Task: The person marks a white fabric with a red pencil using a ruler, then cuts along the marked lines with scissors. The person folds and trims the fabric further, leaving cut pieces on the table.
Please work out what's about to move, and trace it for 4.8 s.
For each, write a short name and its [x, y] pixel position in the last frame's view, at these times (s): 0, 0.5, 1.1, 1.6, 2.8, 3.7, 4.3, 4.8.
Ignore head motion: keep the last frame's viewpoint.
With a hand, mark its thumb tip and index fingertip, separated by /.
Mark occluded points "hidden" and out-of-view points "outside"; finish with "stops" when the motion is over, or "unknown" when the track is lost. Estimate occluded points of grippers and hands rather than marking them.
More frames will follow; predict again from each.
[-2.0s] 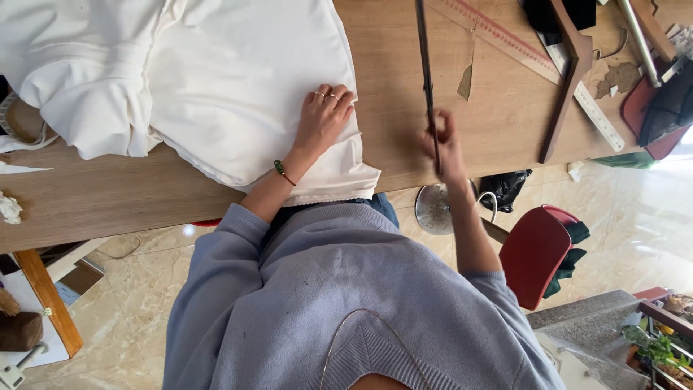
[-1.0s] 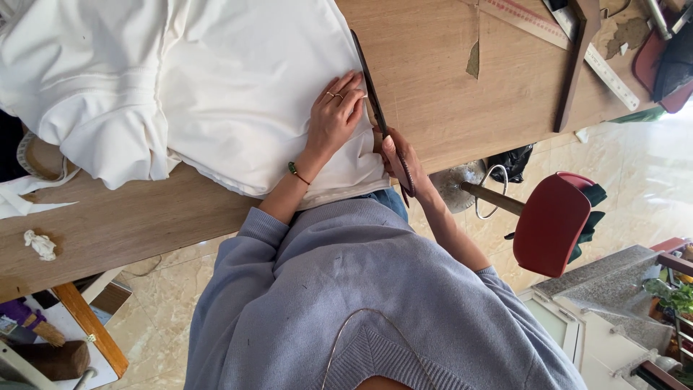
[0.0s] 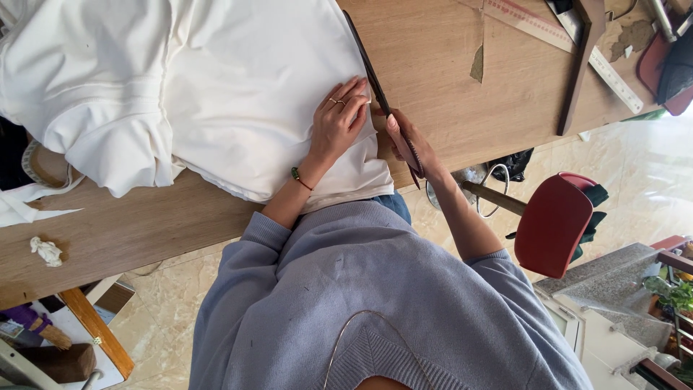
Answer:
large tailor's scissors: [380, 97] [383, 94] [376, 78] [376, 68] [427, 41] [439, 43] stops
white fabric garment: [214, 95] [213, 95] [212, 96] [212, 97] [209, 96] [229, 112] [285, 126] [281, 128]
left hand: [366, 101]/[367, 101] [366, 101]/[367, 101] [366, 101]/[368, 100] [367, 102]/[368, 101] [373, 125]/[372, 108] [123, 170]/[93, 183] [196, 174]/[187, 157] [335, 236]/[319, 183]
right hand: [389, 114]/[374, 111] [390, 109]/[377, 110] [385, 94]/[374, 101] [382, 80]/[370, 86] [415, 68]/[436, 52] [366, 85]/[371, 55] [401, 111]/[402, 103] [277, 14]/outside

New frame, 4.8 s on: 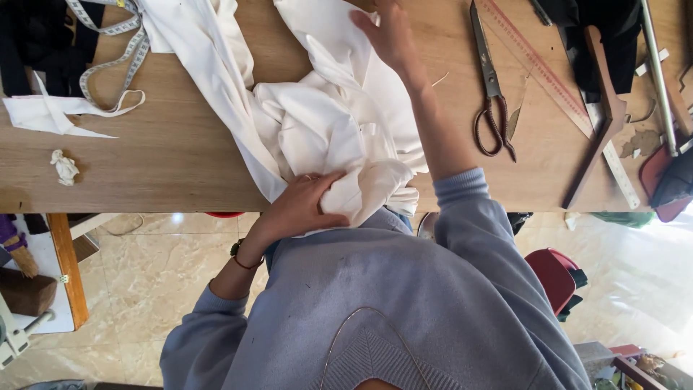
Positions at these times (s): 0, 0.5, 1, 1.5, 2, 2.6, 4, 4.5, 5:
white fabric garment: [319, 119] [285, 91] [291, 92] [296, 88] [299, 94] [291, 99] [291, 90] [287, 85] [258, 67]
left hand: [350, 228]/[346, 176] [96, 119]/[97, 110] [174, 70]/[112, 38] unknown
right hand: [356, 17]/outside [448, 4]/[449, 18] [452, 12]/[437, 31] [451, 3]/[451, 4] [368, 5]/[359, 1] [374, 36]/[373, 45] [394, 54]/[406, 51] [391, 72]/[408, 75] outside/[437, 12]

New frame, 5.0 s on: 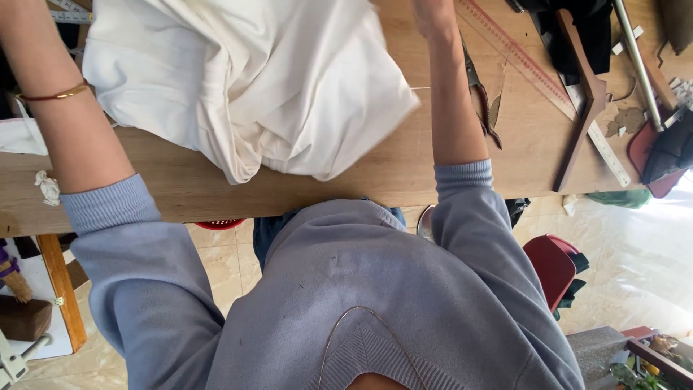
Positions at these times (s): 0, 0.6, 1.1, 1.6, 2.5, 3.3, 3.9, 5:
white fabric garment: [244, 81] [245, 84] [264, 80] [257, 80] [257, 83] [255, 77] [253, 79] [244, 76]
right hand: outside/[413, 14] [437, 96]/[424, 86] [439, 124]/[442, 112] [431, 115]/[444, 102] [422, 108]/[434, 107] [454, 113]/[462, 110] [451, 105]/[452, 99] [445, 106]/[445, 99]

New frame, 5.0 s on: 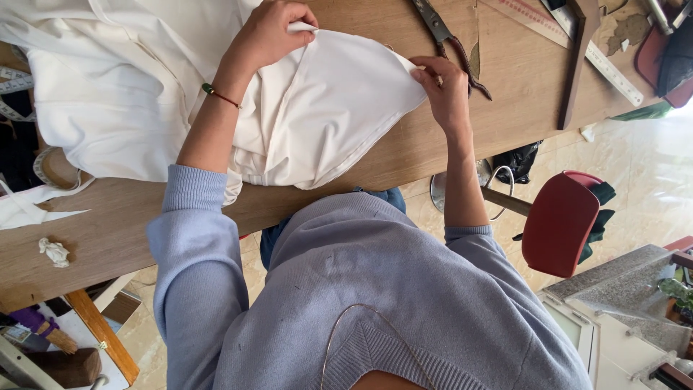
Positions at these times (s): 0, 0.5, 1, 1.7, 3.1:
white fabric garment: [195, 95] [196, 95] [201, 96] [198, 99] [239, 95]
thin white fabric strip: [390, 47] [390, 47] [390, 47] [390, 47] [508, 101]
left hand: [309, 35]/[313, 33] [311, 37]/[310, 42] [326, 31]/[320, 32] [373, 50]/[354, 63] [371, 134]/[367, 95]
right hand: [413, 70]/[412, 62] [415, 64]/[415, 67] [417, 63]/[417, 66] [411, 57]/[413, 71] [477, 103]/[479, 92]

